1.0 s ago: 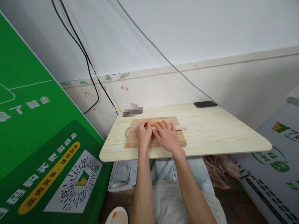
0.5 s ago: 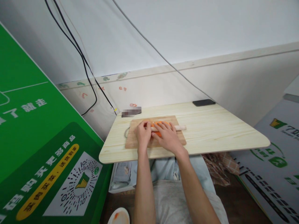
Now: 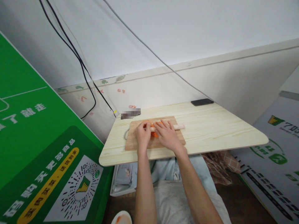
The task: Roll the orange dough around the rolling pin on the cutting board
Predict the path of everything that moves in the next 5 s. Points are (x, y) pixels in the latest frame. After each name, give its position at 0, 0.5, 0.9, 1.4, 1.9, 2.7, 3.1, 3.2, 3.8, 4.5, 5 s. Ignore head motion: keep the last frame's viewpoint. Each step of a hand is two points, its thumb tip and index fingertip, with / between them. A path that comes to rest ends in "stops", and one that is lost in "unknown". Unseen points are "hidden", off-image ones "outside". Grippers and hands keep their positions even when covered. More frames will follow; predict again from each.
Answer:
right hand: (157, 131)/(152, 125) (160, 130)/(153, 124) (172, 128)/(164, 126) (171, 125)/(167, 120) (172, 129)/(168, 127) (153, 134)/(153, 126) (153, 127)/(154, 123) (153, 127)/(153, 123) (153, 123)/(153, 123) (152, 123)/(152, 124) (152, 129)/(152, 123)

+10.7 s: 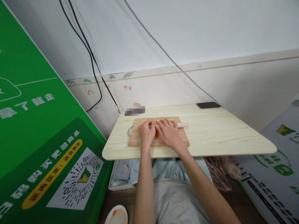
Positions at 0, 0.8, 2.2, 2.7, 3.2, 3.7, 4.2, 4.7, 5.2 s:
wooden rolling pin: (164, 126) (164, 126) (161, 120) (160, 120) (162, 122) (164, 127) stops
right hand: (157, 125)/(156, 123) (157, 126)/(156, 123) (154, 118)/(155, 119) (153, 117)/(155, 118) (155, 119)/(157, 121) (158, 128)/(158, 123) (156, 121)/(156, 124) (157, 124)/(156, 122) (158, 128)/(156, 123)

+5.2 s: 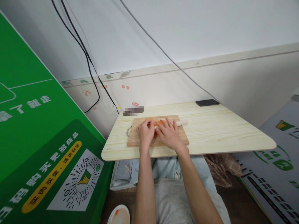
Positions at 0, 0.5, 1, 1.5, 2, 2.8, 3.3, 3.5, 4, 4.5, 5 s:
right hand: (157, 128)/(155, 123) (158, 129)/(156, 124) (159, 130)/(156, 124) (158, 128)/(156, 123) (156, 130)/(156, 125) (156, 128)/(157, 121) (155, 131)/(156, 123) (155, 128)/(155, 120) (154, 134)/(155, 124) (154, 133)/(155, 124) (159, 124)/(157, 126)

